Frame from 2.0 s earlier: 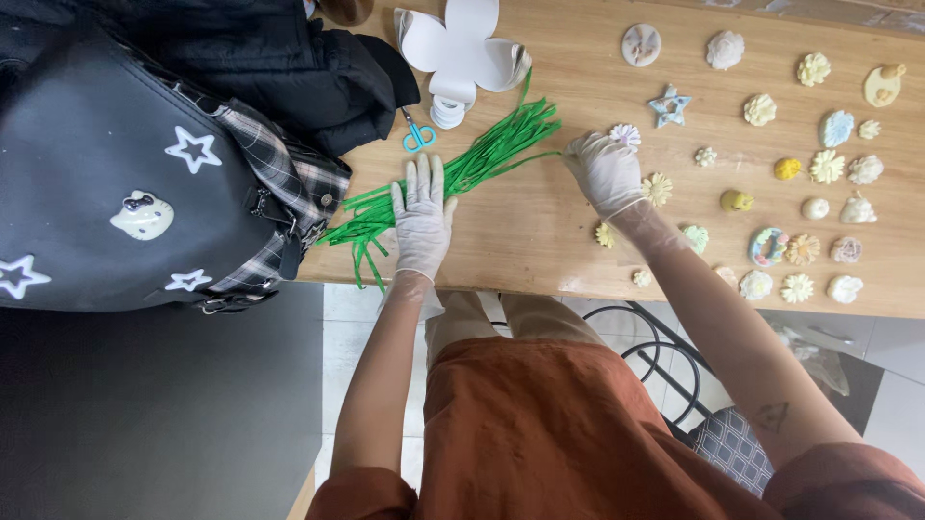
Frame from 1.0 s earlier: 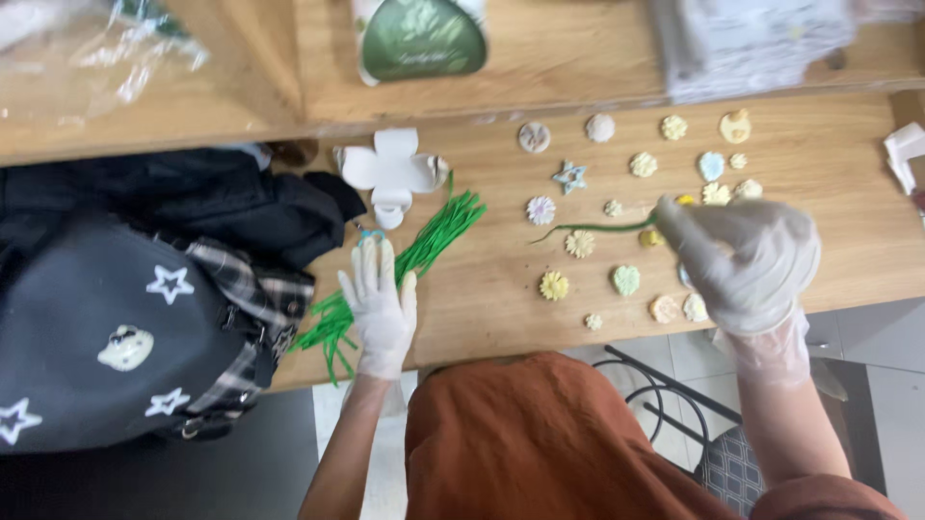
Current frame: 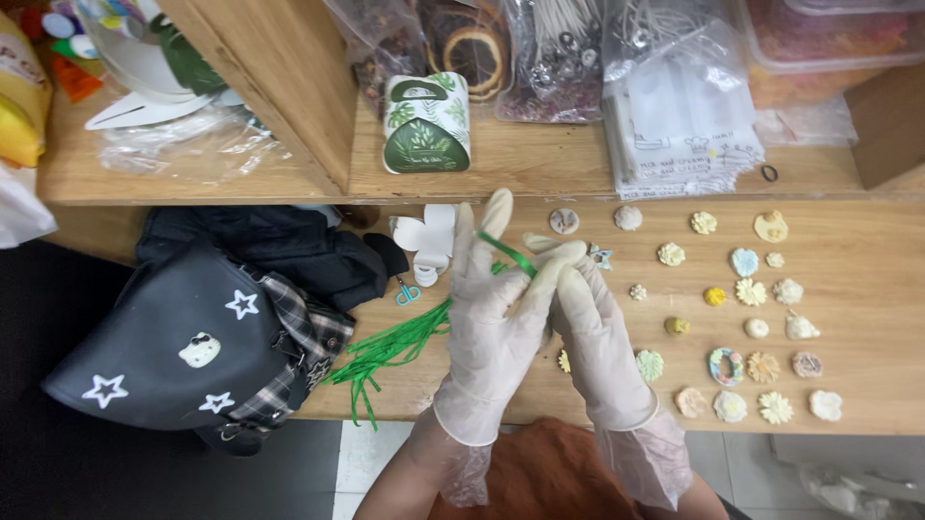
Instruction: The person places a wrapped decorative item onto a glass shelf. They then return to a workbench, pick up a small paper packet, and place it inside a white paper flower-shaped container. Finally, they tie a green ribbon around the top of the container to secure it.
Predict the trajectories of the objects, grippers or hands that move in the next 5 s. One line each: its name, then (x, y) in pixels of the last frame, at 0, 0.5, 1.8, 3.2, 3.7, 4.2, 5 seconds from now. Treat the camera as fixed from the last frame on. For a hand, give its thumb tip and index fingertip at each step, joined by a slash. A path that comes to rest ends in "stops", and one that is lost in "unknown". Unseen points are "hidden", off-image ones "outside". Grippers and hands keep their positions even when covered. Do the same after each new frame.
green ribbon strand: (516, 259) (512, 282) (498, 105) (480, 86) (486, 101) (529, 61) (504, 72)
green and white leaf-patterned gift box: (426, 126) (426, 126) (456, 129) (462, 137) (456, 141) (489, 142) (484, 145)
left hand: (550, 273)/(553, 237) (487, 259)/(491, 233) (423, 125)/(391, 66) (446, 87)/(438, 72) (338, 8)/(350, 11) outside outside
right hand: (569, 277)/(545, 260) (537, 283)/(530, 289) (514, 117)/(520, 141) (477, 100)/(496, 120) (568, 124)/(571, 106) (605, 29)/outside outside

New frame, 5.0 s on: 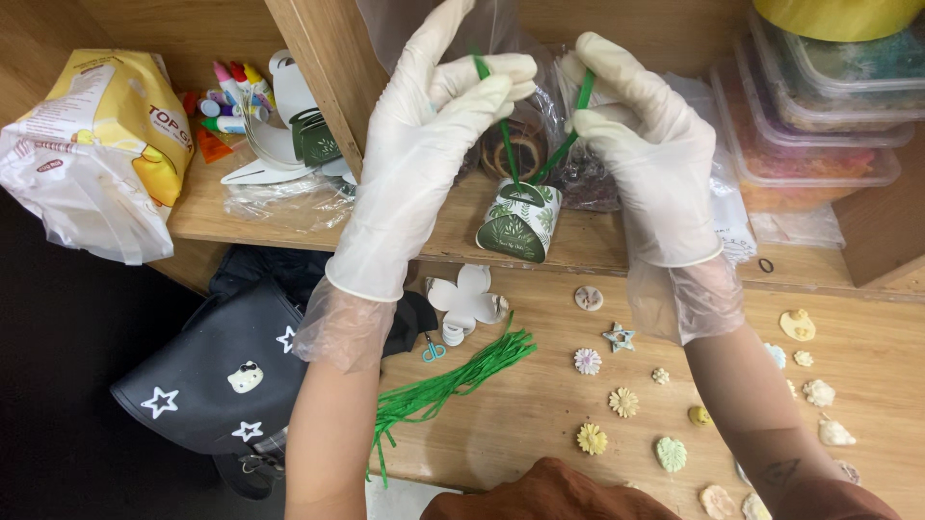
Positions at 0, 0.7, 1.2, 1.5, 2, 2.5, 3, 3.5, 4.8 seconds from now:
green ribbon strand: (538, 173) (535, 178) (521, 184) (543, 164) (548, 152) (547, 162) (547, 154) (567, 157) (549, 150)
green and white leaf-patterned gift box: (519, 222) (522, 227) (504, 236) (528, 229) (536, 217) (542, 225) (521, 206) (555, 227) (527, 246)
left hand: (496, 90)/outside (491, 57)/(489, 10) (482, 35)/outside (495, 16)/(452, 9) (570, 53)/(527, 44) (557, 103)/(570, 76) (542, 63)/(554, 24) (579, 108)/(589, 76) (575, 84)/(584, 94)
right hand: (577, 129)/(586, 67) (579, 117)/(566, 73) (573, 98)/(570, 51) (588, 69)/(590, 11) (575, 15)/(572, 7) (585, 4)/outside (634, 40)/outside (606, 69)/(570, 24) (617, 53)/(622, 94)

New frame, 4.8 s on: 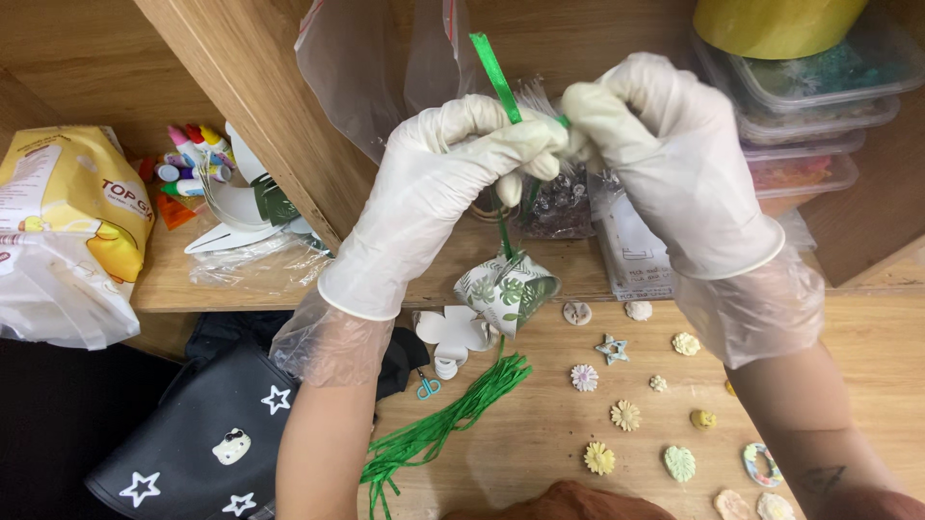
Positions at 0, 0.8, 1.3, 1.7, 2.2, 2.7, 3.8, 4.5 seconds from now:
green ribbon strand: (517, 195) (538, 199) (524, 205) (517, 199) (535, 167) (517, 216) (525, 224) (514, 220)
green and white leaf-patterned gift box: (507, 293) (528, 294) (530, 281) (515, 276) (532, 263) (506, 260) (519, 264) (514, 260)
left hand: (534, 132)/(545, 139) (549, 139)/(553, 145) (537, 168)/(530, 143) (546, 165)/(539, 141) (502, 219)/(489, 217) (443, 257)/(437, 265) (502, 246)/(496, 225) (473, 240)/(456, 215)
right hand: (572, 95)/(583, 133) (617, 143)/(577, 135) (556, 131)/(527, 174) (550, 98)/(520, 112) (578, 85)/(560, 94) (615, 105)/(605, 121) (556, 224)/(560, 223) (560, 211)/(563, 193)

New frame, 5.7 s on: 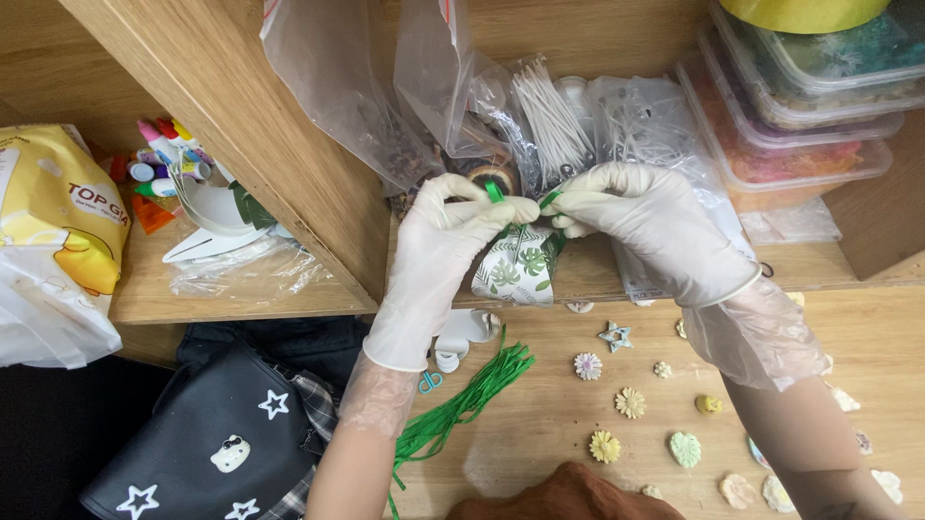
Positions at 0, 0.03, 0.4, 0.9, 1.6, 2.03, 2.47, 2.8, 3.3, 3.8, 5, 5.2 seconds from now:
green ribbon strand: (532, 207) (532, 208) (539, 210) (541, 206) (531, 211) (506, 200) (511, 215) (516, 219) (528, 230) (518, 199) (513, 220) (526, 222)
left hand: (505, 209)/(485, 195) (504, 207)/(482, 197) (492, 211)/(497, 203) (503, 214)/(512, 192) (528, 234)/(525, 198) (524, 217)/(518, 194) (504, 211)/(503, 204) (490, 206)/(493, 202) (508, 214)/(515, 211) (509, 200)/(511, 186) (507, 222)/(507, 192) (507, 216)/(510, 191)
right hand: (570, 203)/(562, 203) (570, 203)/(562, 203) (564, 210)/(559, 202) (561, 202)/(554, 193) (547, 208)/(543, 202) (516, 209)/(501, 198) (542, 204)/(505, 159) (583, 169)/(567, 149) (546, 196)/(536, 196) (545, 202)/(552, 204) (513, 250)/(528, 224) (508, 250)/(527, 218)

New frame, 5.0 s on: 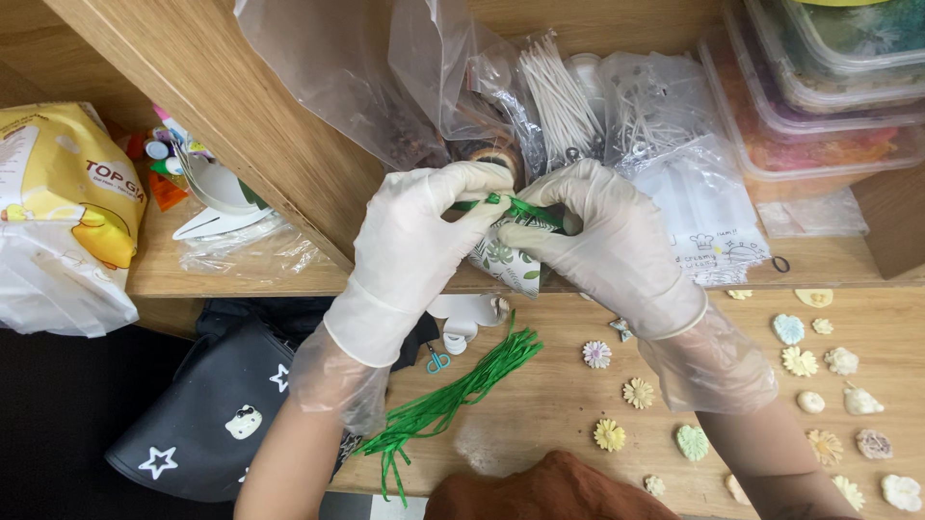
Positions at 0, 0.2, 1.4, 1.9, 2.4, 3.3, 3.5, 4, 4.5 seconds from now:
green ribbon strand: (509, 205) (520, 208) (498, 203) (492, 199) (494, 205) (486, 204) (485, 204) (484, 200) (480, 197)
green and white leaf-patterned gift box: (515, 248) (515, 251) (503, 248) (493, 241) (491, 240) (486, 246) (487, 245) (485, 240) (477, 239)
left hand: (502, 208)/(501, 176) (502, 201)/(502, 176) (483, 209)/(484, 176) (463, 203)/(460, 179) (445, 208)/(452, 189) (457, 206)/(457, 195) (458, 204)/(461, 193) (457, 198)/(467, 186) (451, 192)/(463, 190)
right hand: (508, 237)/(525, 210) (502, 236)/(524, 204) (518, 200)/(526, 191) (537, 193)/(550, 188) (550, 205)/(552, 205) (526, 208)/(507, 173) (515, 233)/(500, 191) (521, 238)/(497, 194) (515, 224)/(512, 211)

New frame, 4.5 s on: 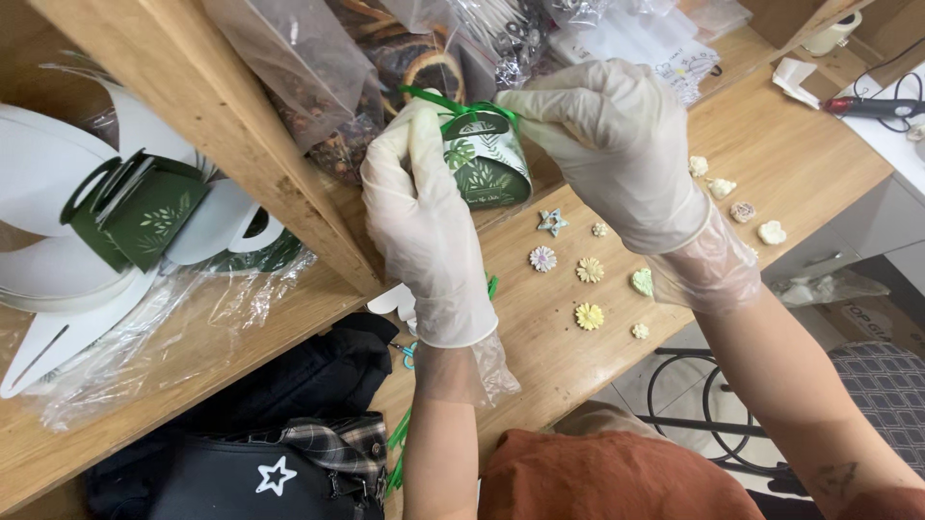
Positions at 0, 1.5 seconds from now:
green and white leaf-patterned gift box: (483, 160) (511, 164)
left hand: (429, 118)/(434, 112) (519, 433)/(497, 425)
right hand: (519, 122)/(517, 104) (536, 228)/(509, 127)

